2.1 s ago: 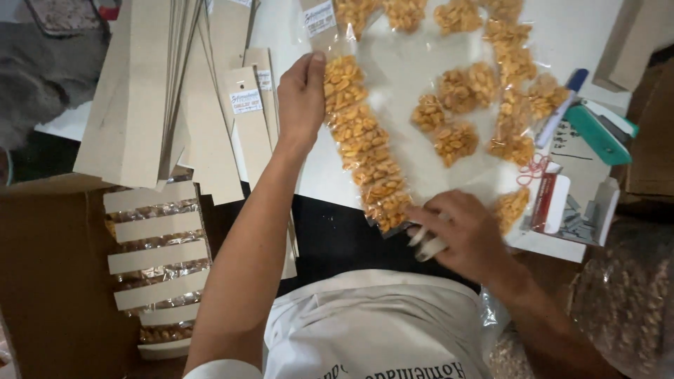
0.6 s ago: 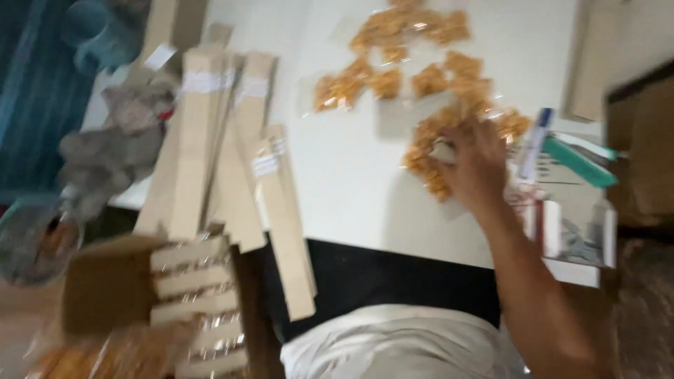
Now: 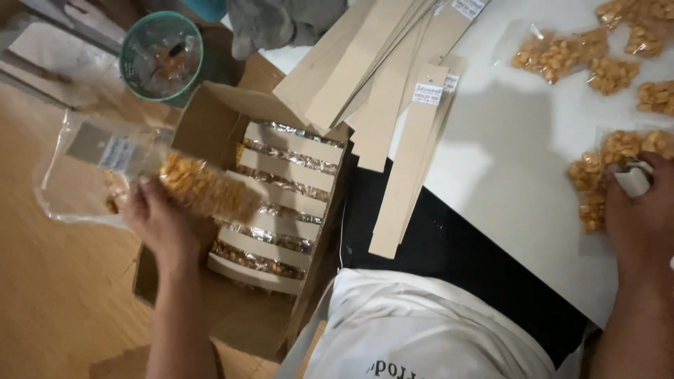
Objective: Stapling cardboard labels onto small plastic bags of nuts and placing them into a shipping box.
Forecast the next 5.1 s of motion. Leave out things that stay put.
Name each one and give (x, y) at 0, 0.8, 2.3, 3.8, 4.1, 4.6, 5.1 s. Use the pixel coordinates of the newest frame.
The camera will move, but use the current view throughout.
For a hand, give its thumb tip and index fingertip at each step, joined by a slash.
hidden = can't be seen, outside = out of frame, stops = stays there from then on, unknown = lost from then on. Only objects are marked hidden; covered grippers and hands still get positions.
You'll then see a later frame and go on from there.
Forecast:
small beige stapler: (633, 180) (498, 72) (619, 75) (551, 239) (567, 194) (628, 159) (584, 144)
labeled cardboard strip: (411, 163) (411, 163) (411, 163) (480, 45) (553, 62) (560, 53) (602, 81)
small clear bag of nuts: hidden hidden (521, 118) (541, 269) (510, 216) (527, 195) (510, 197)
left hand: (148, 180)/(160, 192) (497, 117)/(491, 80) (495, 117)/(486, 85) (452, 178)/(458, 188) (514, 184)/(527, 183) (524, 163)/(540, 164) (508, 184)/(497, 158)
right hand: (612, 171)/(643, 154) (499, 80)/(506, 51) (584, 82)/(607, 53) (523, 238)/(515, 230) (533, 194)/(559, 166) (576, 151)/(587, 147) (654, 115)/(571, 142)

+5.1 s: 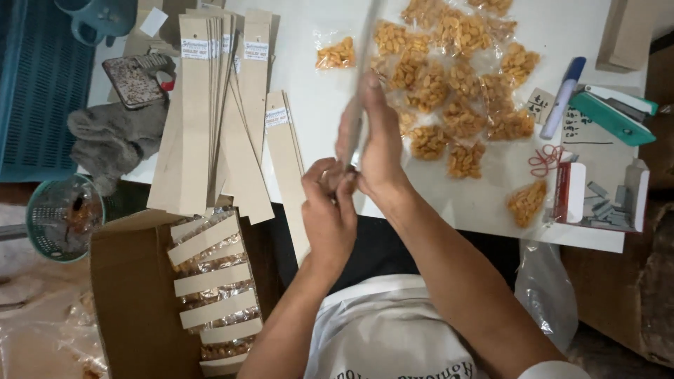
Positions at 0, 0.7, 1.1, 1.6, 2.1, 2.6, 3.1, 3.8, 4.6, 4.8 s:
small beige stapler: (353, 132) (373, 128) (360, 101) (401, 149) (367, 121) (314, 88) (379, 93) (318, 91) (349, 96) (335, 94)
labeled cardboard strip: (363, 63) (318, 79) (314, 69) (267, 91) (313, 80) (256, 66) (272, 93) (295, 79) (295, 83) (302, 82)
small clear bag of nuts: (349, 191) (351, 193) (353, 175) (334, 191) (354, 191) (329, 180) (336, 186) (338, 182) (339, 188) (339, 191)
small clear bag of nuts: hidden (348, 178) (353, 166) (332, 178) (351, 183) (340, 178) (330, 175) (332, 176) (335, 177) (335, 181)
small clear bag of nuts: hidden hidden hidden (387, 122) (349, 170) (327, 168) (322, 162) (325, 164) (330, 166) (332, 171)
small clear bag of nuts: hidden hidden hidden hidden hidden hidden (346, 146) (331, 157) (324, 153) (329, 160)
small clear bag of nuts: hidden hidden hidden hidden hidden hidden hidden hidden (356, 124) (329, 147)
left hand: (346, 180)/(328, 164) (306, 146)/(334, 144) (332, 159)/(347, 167) (313, 163)/(318, 154) (331, 149)/(351, 154) (314, 153)/(329, 159) (289, 146)/(298, 137) (312, 147)/(333, 156) (294, 123)/(306, 118) (297, 118)/(315, 120)
right hand: (375, 88)/(347, 133) (347, 142)/(356, 133) (358, 71)/(351, 114) (400, 147)/(398, 136) (341, 136)/(351, 122) (302, 75)/(295, 104) (353, 121)/(354, 123) (306, 52)/(329, 101) (349, 121)/(347, 106) (326, 117)/(329, 87)

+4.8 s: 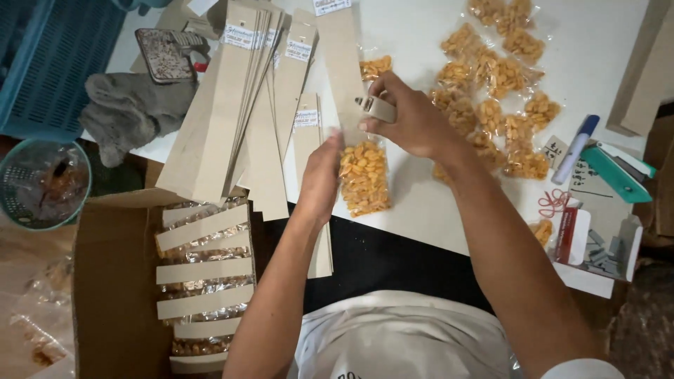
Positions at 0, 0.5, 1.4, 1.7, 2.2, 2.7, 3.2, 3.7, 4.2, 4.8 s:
small beige stapler: (377, 107) (371, 93) (368, 60) (353, 90) (390, 27) (405, 30) (383, 87) (396, 66) (398, 143) (414, 78)
labeled cardboard strip: (345, 89) (345, 92) (320, 90) (334, 90) (314, 88) (322, 105) (342, 88) (362, 96) (373, 104) (391, 114)
small clear bag of nuts: (368, 202) (370, 199) (371, 196) (373, 192) (365, 196) (377, 200) (378, 198) (384, 201) (403, 215) (411, 218)
small clear bag of nuts: (375, 67) (375, 67) (375, 67) (375, 67) (375, 67) (382, 56) (365, 137) (379, 161) (383, 154) hidden
small clear bag of nuts: hidden hidden hidden hidden hidden hidden hidden hidden (402, 103) (400, 149)
left hand: (347, 125)/(351, 129) (344, 144)/(364, 146) (332, 140)/(343, 156) (341, 139)/(353, 153) (321, 126)/(316, 127) (325, 130)/(326, 127) (348, 124)/(362, 125) (363, 147)/(373, 157) (359, 110)/(372, 109) (382, 133)/(390, 155)
right hand: (365, 128)/(372, 100) (379, 42)/(339, 75) (369, 31)/(352, 59) (351, 34)/(338, 56) (386, 41)/(391, 43) (404, 42)/(418, 33) (368, 98)/(374, 92) (386, 37)/(363, 71) (418, 121)/(405, 127) (425, 37)/(383, 53)

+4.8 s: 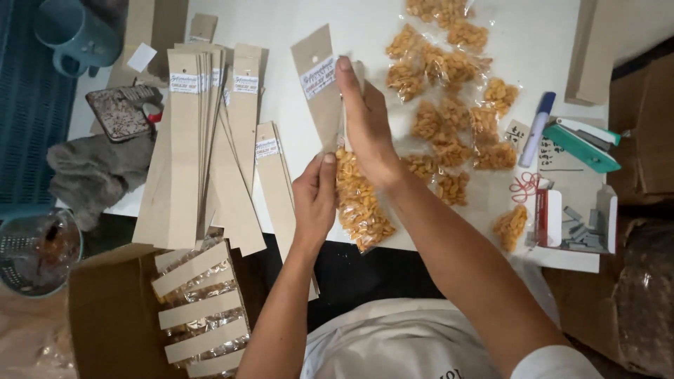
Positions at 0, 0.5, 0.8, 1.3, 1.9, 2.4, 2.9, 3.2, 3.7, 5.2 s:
small beige stapler: (348, 100) (353, 116) (395, 82) (363, 108) (397, 81) (368, 75) (398, 90) (417, 110) (383, 180) (402, 97)
labeled cardboard strip: (335, 137) (344, 144) (335, 142) (353, 143) (326, 143) (346, 141) (343, 152) (346, 161) (357, 163) (388, 176)
small clear bag of nuts: (374, 235) (380, 236) (380, 236) (383, 234) (385, 237) (384, 241) (398, 243) (400, 252) (401, 256) (425, 265)
left hand: (329, 157)/(344, 175) (334, 159)/(350, 158) (325, 157)/(336, 178) (346, 166)/(360, 159) (315, 153)/(307, 144) (331, 143)/(345, 161) (329, 147)/(346, 155) (329, 145)/(329, 138) (342, 136)/(353, 145) (377, 126)/(379, 118)
right hand: (343, 64)/(315, 79) (350, 59)/(347, 72) (416, 47)/(386, 64) (362, 69)/(342, 102) (398, 92)/(404, 105) (341, 83)/(355, 91) (392, 108)/(404, 87) (423, 120)/(435, 105) (362, 165)/(368, 163) (383, 111)/(392, 99)

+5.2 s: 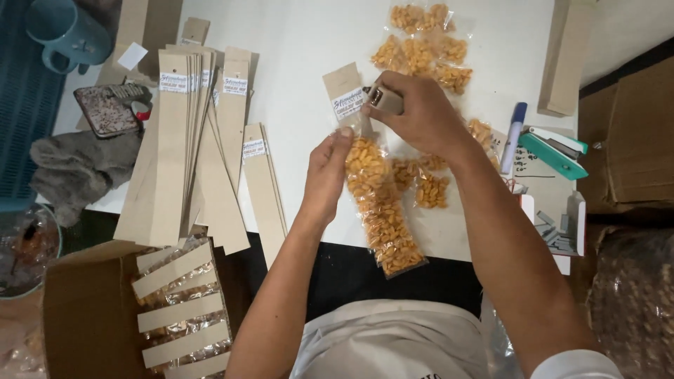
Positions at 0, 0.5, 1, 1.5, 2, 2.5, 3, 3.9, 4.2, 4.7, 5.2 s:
small beige stapler: (383, 100) (375, 78) (426, 95) (402, 256) (365, 231) (350, 196) (404, 179) (397, 129) outside (352, 112) (392, 118)
labeled cardboard strip: (369, 174) (373, 181) (352, 165) (324, 166) (321, 161) (320, 161) outside hidden hidden hidden hidden
labeled cardboard strip: (265, 200) (265, 200) (265, 200) (265, 200) (265, 200) (265, 200) (265, 200) (265, 200) (265, 200) (276, 205) (281, 207)
small clear bag of nuts: (402, 260) (404, 259) (400, 256) (375, 243) (371, 242) (380, 238) hidden hidden hidden hidden hidden
small clear bag of nuts: hidden hidden hidden hidden hidden hidden hidden (376, 124) (343, 138) stops
left hand: (358, 125)/(362, 120) (349, 143)/(352, 172) (318, 130)/(304, 117) (284, 122)/(287, 114) (282, 121)/(285, 112) (283, 124)/(277, 114) outside (213, 292)/(216, 283) (247, 284)/(239, 270) (295, 269)/(260, 243) (286, 256)/(278, 243)
right hand: (365, 112)/(374, 102) (383, 47)/(354, 79) (395, 91)/(410, 72) (416, 253)/(377, 226) (368, 227)/(364, 213) (346, 208)/(349, 187) (391, 172)/(397, 165) (382, 125)/(385, 110) (411, 5)/outside (364, 122)/(344, 99) (364, 128)/(372, 128)

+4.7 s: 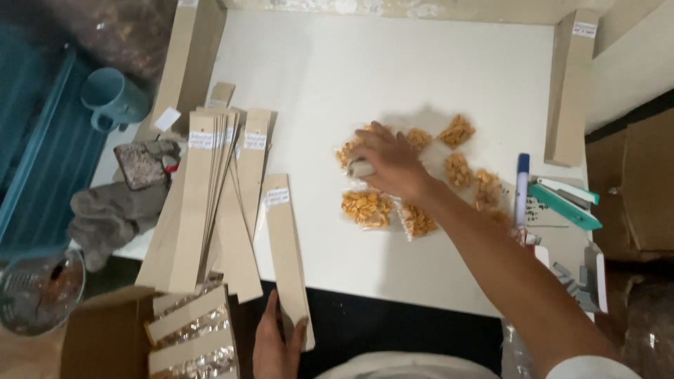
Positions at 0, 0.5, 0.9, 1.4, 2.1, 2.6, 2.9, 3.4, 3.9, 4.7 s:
small beige stapler: (360, 168) (397, 178) (402, 231) (383, 271) (359, 233) (357, 216) (330, 205) (322, 205) (395, 196) (354, 199)
labeled cardboard strip: (288, 258) (292, 263) (290, 262) (237, 209) (281, 177) (274, 180) (281, 176) (274, 162) (257, 162) (332, 158)
small clear bag of nuts: (366, 207) (366, 207) (377, 225) (361, 240) (330, 272) (322, 267) (323, 259) (322, 259) (316, 245) (348, 249)
small clear bag of nuts: hidden hidden hidden (380, 183) (380, 183) (380, 183) (380, 183) (380, 183) (340, 249) (348, 244)
left hand: (304, 321)/(271, 293) (295, 310)/(288, 295) (293, 311)/(289, 308) (275, 312)/(270, 300) (314, 260)/(324, 243) (297, 248)/(316, 243) (299, 253)/(312, 246) (309, 262)/(296, 243) (295, 235)/(303, 221) (340, 241)/(350, 231)
right hand: (372, 177)/(353, 156) (371, 187)/(379, 186) (382, 236)/(387, 228) (386, 277)/(376, 240) (333, 249)/(337, 233) (319, 233)/(329, 214) (320, 187)/(311, 198) (309, 205)/(298, 199) (350, 219)/(355, 215) (354, 162)/(363, 201)

